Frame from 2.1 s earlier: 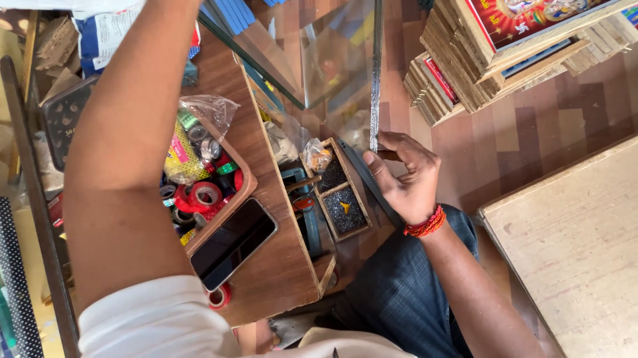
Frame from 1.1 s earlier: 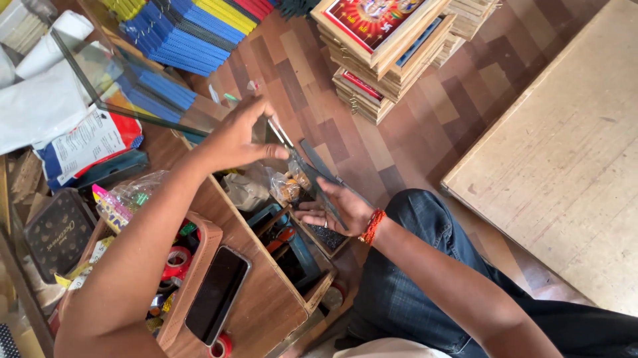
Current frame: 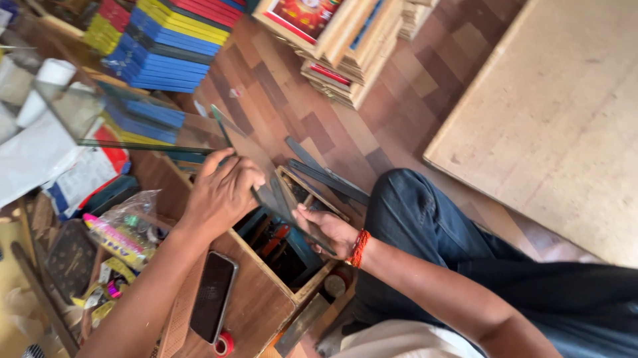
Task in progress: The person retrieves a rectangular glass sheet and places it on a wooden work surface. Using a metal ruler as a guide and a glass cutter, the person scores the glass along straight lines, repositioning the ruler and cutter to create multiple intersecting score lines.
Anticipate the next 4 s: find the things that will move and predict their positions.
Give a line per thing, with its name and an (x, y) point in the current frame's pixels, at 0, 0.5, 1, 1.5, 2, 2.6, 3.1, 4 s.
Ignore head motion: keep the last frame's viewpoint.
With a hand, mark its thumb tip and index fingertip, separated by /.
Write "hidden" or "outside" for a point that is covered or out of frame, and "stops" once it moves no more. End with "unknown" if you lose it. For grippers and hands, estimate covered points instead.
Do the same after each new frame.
large rectangular glass sheet: (267, 184) (346, 255) (575, 305) outside outside outside outside outside
left hand: (252, 185)/(254, 178) (357, 289)/(353, 301) outside outside outside outside (549, 153)/(537, 115) (498, 118)/(494, 72)
right hand: (302, 208)/(296, 220) (402, 281)/(387, 284) outside/(598, 329) outside outside outside outside outside

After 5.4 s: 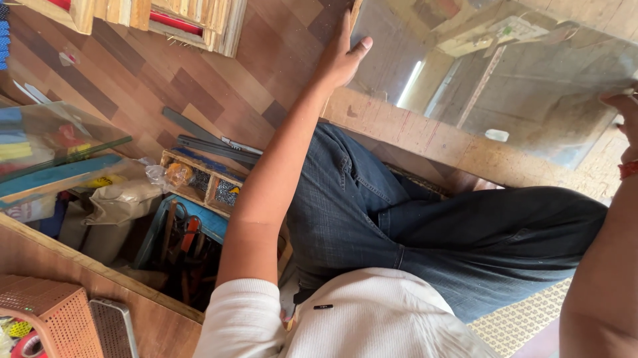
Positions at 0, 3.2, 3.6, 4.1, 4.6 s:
large rectangular glass sheet: (488, 80) (473, 102) stops
long dark brown ruler: (219, 151) (247, 153) (399, 181) (302, 59) (319, 79)
silver glass cutter: (242, 147) (266, 161) (410, 198) (510, 229) (623, 264)
left hand: (373, 36)/(347, 3) (272, 180)/(241, 154) (397, 201)/(401, 173) (316, 68)/(316, 74) (329, 89)/(324, 95)
right hand: (597, 79)/(603, 74) (484, 169)/(523, 153) (404, 195)/(413, 172) outside (625, 234)/(620, 242)

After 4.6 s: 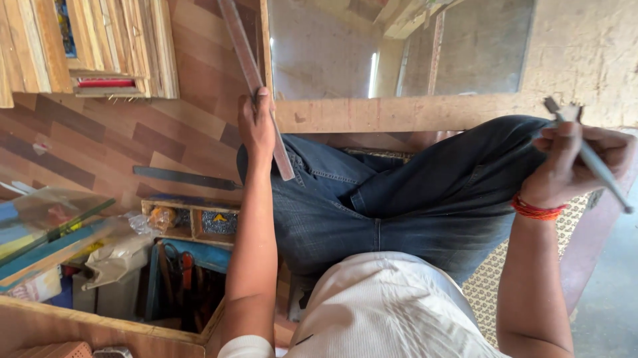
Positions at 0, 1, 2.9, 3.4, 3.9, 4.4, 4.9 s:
large rectangular glass sheet: (399, 48) (399, 48) (399, 48) (399, 48) (399, 48) (399, 48) (391, 82)
long dark brown ruler: (255, 85) (336, 67) (337, 60) (337, 66) (338, 73) (338, 72) (408, 102)
silver glass cutter: (588, 154) (364, 133) hidden hidden hidden (355, 115) (398, 183)
left hand: (264, 90)/(266, 98) (344, 64)/(338, 28) (345, 106)/(340, 25) (346, 105)/(341, 24) (346, 104)/(341, 27) (345, 102)/(343, 24) (344, 88)/(336, 54)
right hand: (574, 124)/(577, 134) (348, 131)/(358, 119) unknown

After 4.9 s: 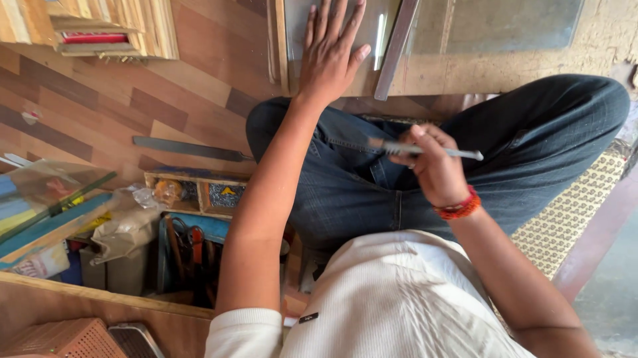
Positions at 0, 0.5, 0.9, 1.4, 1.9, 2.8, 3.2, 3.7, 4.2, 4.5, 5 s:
large rectangular glass sheet: (431, 30) (432, 59) (430, 66) (433, 64) (436, 64) (531, 26) (531, 26) (531, 26) (531, 26) outside outside
silver glass cutter: (427, 150) (421, 130) (418, 128) (418, 127) (417, 128) (425, 94) outside outside outside outside outside
small cut glass piece: hidden hidden hidden hidden hidden (352, 50) outside outside (343, 8) (343, 9) (328, 16)
left hand: (366, 43)/(359, 1) (379, 87)/(383, 43) (372, 97)/(379, 52) (376, 99)/(380, 56) (381, 100)/(380, 56) (390, 96)/(376, 50) (422, 82)/(416, 40) (432, 30)/outside (361, 32)/(374, 0) (360, 74)/(361, 10) (335, 67)/(333, 9)
right hand: (417, 124)/(409, 135) (414, 105)/(413, 106) (415, 99)/(411, 101) (414, 98)/(412, 102) (413, 99)/(412, 103) (398, 95)/(399, 83) outside outside unknown

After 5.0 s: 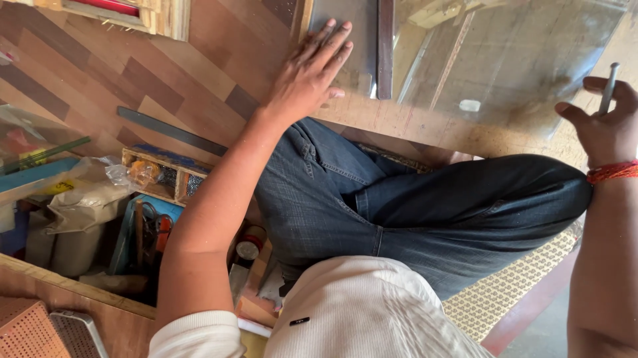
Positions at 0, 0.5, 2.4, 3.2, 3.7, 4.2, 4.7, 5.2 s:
large rectangular glass sheet: (474, 62) (471, 54) (576, 109) (509, 77) (453, 79) stops
long dark brown ruler: (386, 48) (386, 48) (386, 48) (386, 48) outside (391, 33) (388, 58) (387, 66)
silver glass cutter: (607, 94) (622, 82) (547, 88) (543, 95) (515, 94) (374, 102) (446, 118) (390, 129)
small cut glass piece: (344, 48) (343, 40) hidden (395, 30) (350, 44) stops
left hand: (340, 96)/(350, 44) (339, 92)/(344, 43) (372, 55)/(373, 8) (395, 61)/(400, 5) (382, 63)/(382, 10) (372, 82)/(390, 38) (377, 99)/(386, 35) (372, 96)/(385, 35)
right hand: (560, 111)/(593, 89) (594, 53)/outside (532, 118)/(547, 86) (526, 130)/(544, 88) (474, 112)/(493, 91) (367, 114)/(376, 81) (458, 112)/(433, 107) (387, 133)/(393, 118)

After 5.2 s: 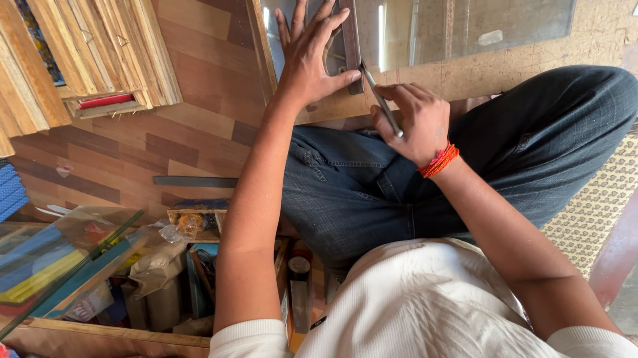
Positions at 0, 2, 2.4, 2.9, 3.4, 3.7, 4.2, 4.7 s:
large rectangular glass sheet: (419, 32) (419, 32) (419, 32) (413, 62) (425, 89) (425, 92) (427, 89) (428, 97)
long dark brown ruler: (352, 42) (339, 51) (339, 66) (444, 105) stops
silver glass cutter: (381, 100) hidden (374, 94) (456, 146) (417, 135) stops
small cut glass piece: (304, 38) (304, 38) (304, 38) (316, 78) (331, 102) (330, 106) (330, 103) (331, 109)
left hand: (358, 75)/(344, 12) (360, 74)/(346, 9) (358, 72)/(345, 12) (368, 82)/(347, 31) (374, 118)/(371, 77) (378, 120)/(370, 78) stops

